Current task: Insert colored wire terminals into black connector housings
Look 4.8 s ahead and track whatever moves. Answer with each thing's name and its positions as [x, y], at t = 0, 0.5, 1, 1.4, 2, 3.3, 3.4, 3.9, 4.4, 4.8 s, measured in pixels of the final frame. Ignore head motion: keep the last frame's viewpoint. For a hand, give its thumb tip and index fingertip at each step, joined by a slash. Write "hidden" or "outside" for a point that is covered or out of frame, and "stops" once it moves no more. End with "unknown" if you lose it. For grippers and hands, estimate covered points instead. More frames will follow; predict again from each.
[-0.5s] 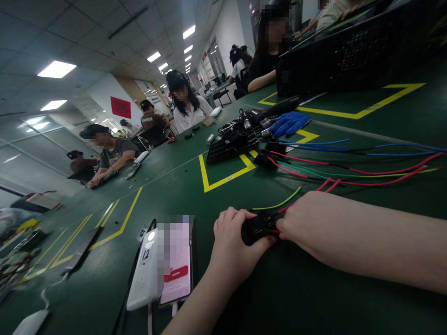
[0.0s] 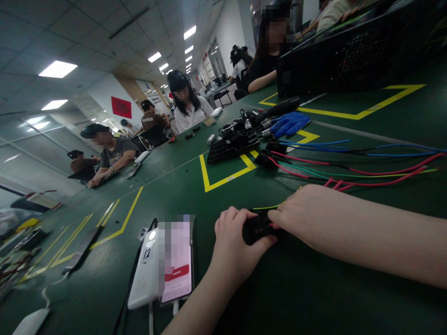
black connector housing: [258, 227] [257, 227] [257, 228] [255, 228] [253, 230] [250, 231] [249, 232] [249, 231] [250, 231] [260, 227]
red wire with terminal: hidden hidden hidden [322, 187] [319, 186] [315, 190] [315, 190] [315, 190] [314, 188] [278, 179]
left hand: [268, 239]/[258, 225] [269, 240]/[258, 228] [269, 238]/[257, 224] [269, 239]/[257, 227] [268, 237]/[257, 225] [259, 239]/[253, 229] [260, 239]/[253, 229] [261, 238]/[253, 228] [265, 238]/[254, 228] [268, 239]/[256, 224]
right hand: [288, 229]/[281, 229] [286, 228]/[280, 231] [279, 223]/[280, 226] [283, 231]/[272, 231] [275, 227]/[265, 231] [259, 234]/[260, 234] [258, 233]/[263, 236] [259, 233]/[261, 234] [258, 227]/[260, 231] [258, 182]/[245, 186]

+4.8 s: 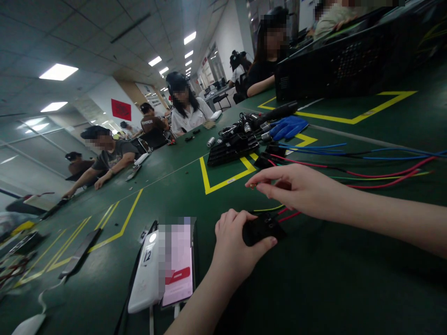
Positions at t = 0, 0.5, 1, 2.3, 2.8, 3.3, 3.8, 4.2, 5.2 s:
red wire with terminal: [278, 181] [301, 172] [261, 207] [266, 206] stops
red wire with terminal: [284, 211] [284, 211] [284, 211] [274, 219] [274, 218] [275, 219] [275, 219] [279, 217] [280, 215]
right hand: [258, 185]/[246, 189] [267, 195]/[245, 188] [263, 203]/[255, 208] [269, 218]/[276, 228] [267, 215]/[277, 224] [269, 222]/[283, 234] [267, 220]/[282, 231] [280, 217]/[296, 228] [288, 214]/[282, 221]

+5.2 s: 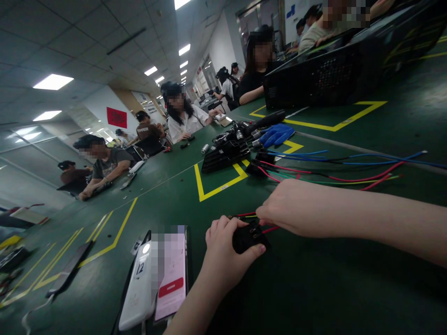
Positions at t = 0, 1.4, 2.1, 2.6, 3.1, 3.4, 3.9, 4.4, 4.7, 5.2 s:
red wire with terminal: [267, 221] [266, 220] [268, 219] [272, 220] [260, 192] [260, 211] [261, 202] stops
right hand: [275, 220]/[271, 227] [271, 219]/[279, 229] [272, 218]/[281, 229] [272, 219]/[283, 230] [256, 190]/[258, 201] [256, 210]/[249, 212] [264, 237]/[277, 238] [279, 234]/[286, 246] [276, 230]/[267, 233] [276, 232]/[275, 237]

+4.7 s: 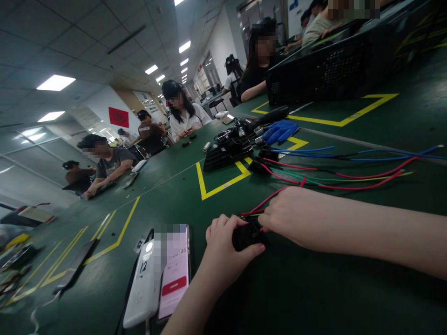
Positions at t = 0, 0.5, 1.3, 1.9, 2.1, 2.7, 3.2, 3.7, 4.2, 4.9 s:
right hand: [281, 229]/[272, 232] [281, 231]/[280, 236] [277, 226]/[276, 231] [278, 222]/[274, 230] [285, 227]/[283, 233] [280, 223]/[274, 231] [282, 223]/[278, 230] [283, 225]/[283, 234] [281, 225]/[275, 230] [274, 222]/[279, 230]

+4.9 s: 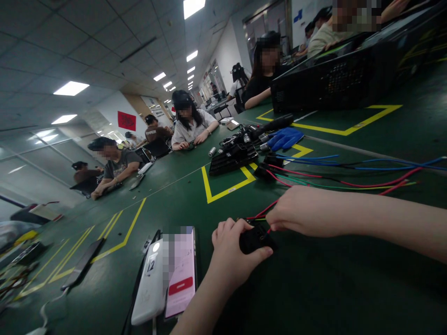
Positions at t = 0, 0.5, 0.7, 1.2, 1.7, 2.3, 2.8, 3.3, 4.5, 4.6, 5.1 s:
left hand: [267, 250]/[252, 237] [268, 252]/[253, 237] [268, 251]/[253, 239] [268, 252]/[253, 237] [268, 252]/[252, 237] [267, 252]/[253, 237] [263, 251]/[257, 234] [262, 250]/[259, 230] [266, 254]/[262, 236] stops
right hand: [280, 227]/[285, 234] [283, 228]/[289, 238] [282, 229]/[293, 241] [287, 227]/[280, 237] [280, 227]/[288, 239] [282, 227]/[288, 237] [283, 232]/[290, 240] [277, 231]/[285, 239] [279, 235]/[287, 247] [278, 234]/[284, 243] [288, 234]/[290, 244]

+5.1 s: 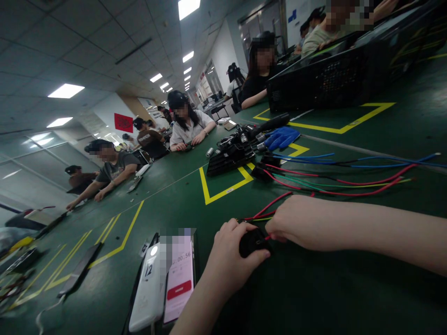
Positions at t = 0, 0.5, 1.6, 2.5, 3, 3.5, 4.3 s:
right hand: [286, 234]/[288, 244] [283, 232]/[280, 240] [287, 232]/[284, 240] [283, 230]/[274, 237] [282, 233]/[289, 244] [284, 230]/[277, 237] [279, 228]/[276, 235]

